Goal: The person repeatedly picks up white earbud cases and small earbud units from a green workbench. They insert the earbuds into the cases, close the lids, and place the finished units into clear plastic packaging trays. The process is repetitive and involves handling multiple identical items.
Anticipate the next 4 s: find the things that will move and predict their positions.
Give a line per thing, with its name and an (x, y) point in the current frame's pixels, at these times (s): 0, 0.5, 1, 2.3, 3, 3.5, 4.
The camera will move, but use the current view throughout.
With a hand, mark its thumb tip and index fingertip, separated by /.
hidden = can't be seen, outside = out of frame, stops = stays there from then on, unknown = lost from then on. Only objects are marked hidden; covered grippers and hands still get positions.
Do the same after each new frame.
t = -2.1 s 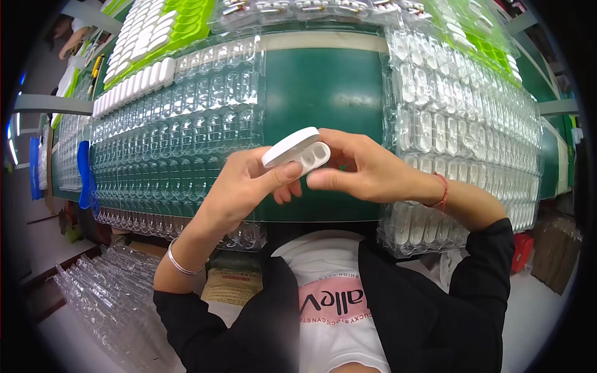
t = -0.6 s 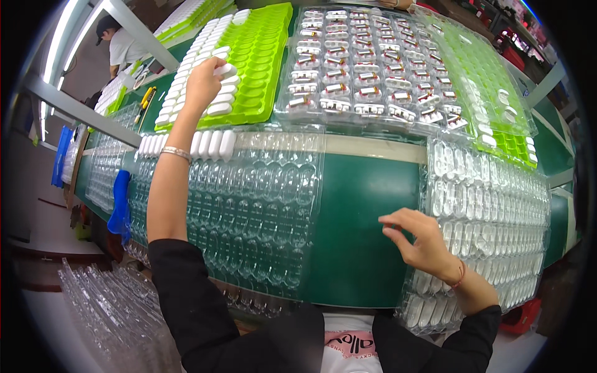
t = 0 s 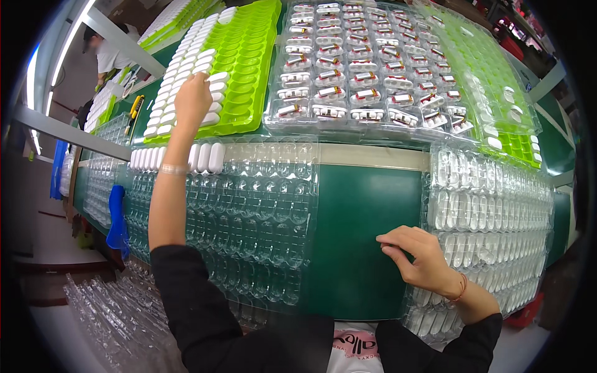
white earbud case shell: (216, 157) (209, 154) (289, 283) (338, 300) (336, 289) (343, 288) (340, 287)
white earbud case lid: hidden hidden (539, 253) (357, 265) (363, 273) stops
left hand: (207, 82)/(208, 78) (204, 157)/(199, 142) (272, 281)/(275, 275) (341, 308)/(332, 291) (338, 301)/(326, 278) (346, 301)/(334, 280) (343, 299)/(331, 277)
right hand: (387, 250)/(384, 241) (445, 245)/(446, 234) (538, 258)/(539, 258) (358, 280)/(352, 261) (369, 287)/(360, 265) (368, 290)/(360, 274) (368, 288)/(358, 276)

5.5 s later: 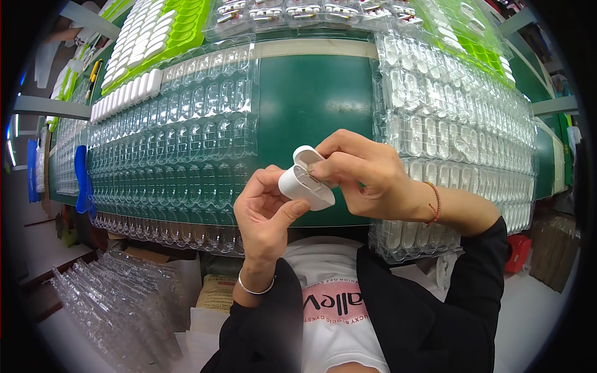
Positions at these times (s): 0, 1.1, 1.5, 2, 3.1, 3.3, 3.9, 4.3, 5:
white earbud case shell: (305, 188) (276, 188) (293, 124) (291, 138) (285, 144) (284, 145) (281, 145) stops
white earbud case lid: (312, 160) (277, 161) (293, 103) (291, 120) (286, 126) stops
white insert with battery: hidden hidden hidden (378, 9) (385, 14) (386, 15) outside hidden hidden
left hand: (308, 202)/(293, 179) (285, 200)/(264, 182) (223, 147)/(220, 130) (227, 24)/(224, 18) (379, 20)/(380, 10) (375, 22)/(376, 11) outside (390, 6)/outside (408, 28)/(399, 17)
right hand: (327, 177)/(320, 172) (308, 187)/(296, 170) (315, 139)/(307, 129) (310, 144)/(308, 137) (312, 149)/(304, 142) (310, 150)/(304, 143) (312, 154)/(302, 145) (314, 154)/(302, 145) (309, 157)/(298, 147)

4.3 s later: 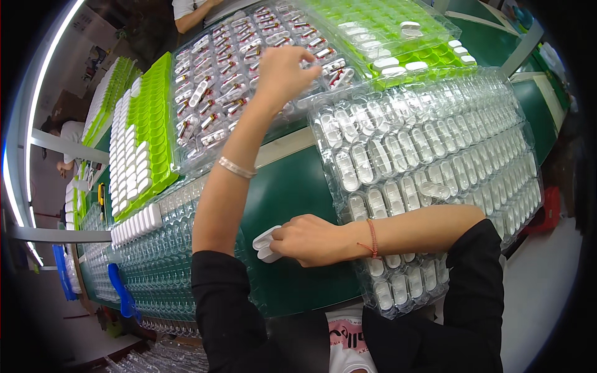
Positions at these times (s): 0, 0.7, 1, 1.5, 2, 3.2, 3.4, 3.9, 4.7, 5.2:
white earbud case shell: (269, 254) (271, 256) (271, 256) (269, 256) (268, 256) (270, 255) (271, 254) (266, 249) (288, 50) (286, 51)
white earbud case lid: (267, 238) (268, 238) (267, 238) (268, 239) (267, 239) (267, 240) (268, 239) (261, 234) (284, 42) (284, 42)
white insert with battery: (340, 77) (345, 72) (344, 64) (326, 50) (300, 34) hidden hidden hidden hidden hidden
white insert with battery: hidden hidden hidden hidden hidden hidden (297, 61) (246, 68) (227, 100) (227, 100)
left hand: (317, 70)/(307, 59) (345, 80)/(333, 72) (346, 76)/(334, 72) (323, 58)/(316, 47) (301, 42)/(294, 39) (280, 48)/(278, 43) (292, 66)/(288, 60) (241, 82)/(238, 68) (184, 288)/(184, 282) (153, 248)/(149, 243)
right hand: (299, 250)/(286, 247) (296, 254)/(283, 249) (297, 253)/(285, 249) (295, 255)/(284, 252) (293, 256)/(284, 254) (299, 258)/(284, 251) (300, 257)/(285, 248) (293, 243)/(282, 241) (301, 47)/(299, 47) (313, 131)/(305, 128)

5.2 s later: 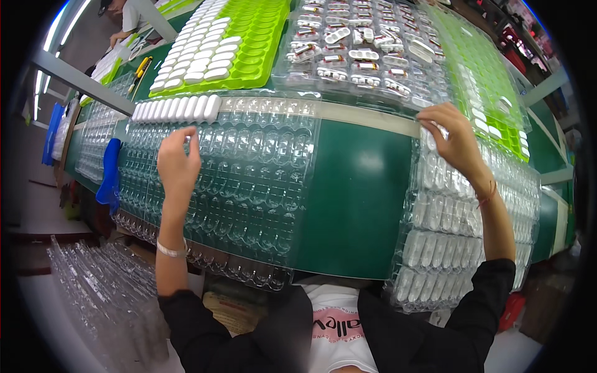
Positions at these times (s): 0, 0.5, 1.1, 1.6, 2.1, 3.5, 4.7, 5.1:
white earbud case shell: (212, 108) (206, 96) (267, 199) (357, 267) (346, 242) (344, 236) (347, 234) (350, 235)
white earbud case lid: hidden hidden (528, 245) (472, 192) (371, 220) (365, 220) stops
left hand: (191, 140)/(190, 132) (202, 103)/(199, 90) (251, 209)/(255, 190) (348, 266)/(352, 251) (345, 254)/(339, 225) (344, 247)/(335, 221) (345, 241)/(337, 215) (349, 243)/(341, 217)
right hand: (427, 124)/(424, 118) (506, 222)/(507, 218) (526, 248)/(528, 247) (484, 192)/(471, 182) (375, 226)/(369, 216) (369, 233)/(362, 218) (369, 234)/(363, 221) (369, 232)/(365, 224)

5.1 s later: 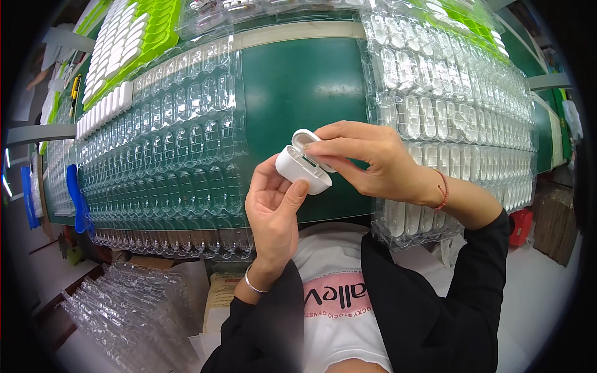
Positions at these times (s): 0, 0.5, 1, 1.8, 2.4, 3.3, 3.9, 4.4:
white earbud case shell: (302, 170) (306, 167) (311, 184) outside outside outside outside hidden
white earbud case lid: (312, 149) (312, 141) (314, 156) outside outside outside outside hidden
white earbud case shell: (125, 94) (125, 94) (125, 94) (125, 94) (125, 94) (138, 120) (288, 216) (301, 173)
white earbud case lid: hidden hidden hidden hidden hidden (514, 187) (481, 134) (333, 150)
left hand: (302, 180)/(287, 150) (307, 178)/(293, 153) (313, 198)/(297, 172) (296, 219)/(285, 183) (141, 130)/(139, 124) (129, 128)/(118, 108) (284, 229)/(268, 186) (306, 187)/(284, 153)
right hand: (325, 161)/(315, 151) (328, 160)/(319, 149) (338, 165)/(318, 162) outside outside (513, 187)/(513, 193) (486, 136)/(478, 129) (343, 162)/(332, 143)

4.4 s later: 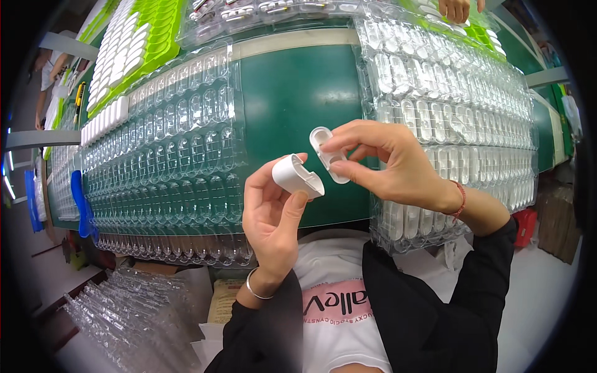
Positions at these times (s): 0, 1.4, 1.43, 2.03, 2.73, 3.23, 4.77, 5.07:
white earbud case shell: (298, 177) (300, 173) (299, 174) (310, 178) (319, 192) (314, 190) (318, 185) (308, 181)
white earbud case lid: (329, 155) (326, 158) (327, 159) (327, 159) (324, 166) (319, 164) (318, 158) (313, 157)
left hand: (303, 192)/(281, 158) (301, 189)/(279, 154) (301, 190)/(279, 154) (312, 191)/(293, 158) (322, 209)/(306, 179) (317, 203)/(303, 175) (322, 200)/(306, 170) (310, 195)/(296, 164)
right hand: (339, 166)/(328, 148) (336, 168)/(325, 153) (336, 167)/(325, 153) (336, 168)/(328, 159) (344, 173)/(336, 173) (333, 180)/(317, 172) (336, 170)/(330, 166) (334, 170)/(323, 156)

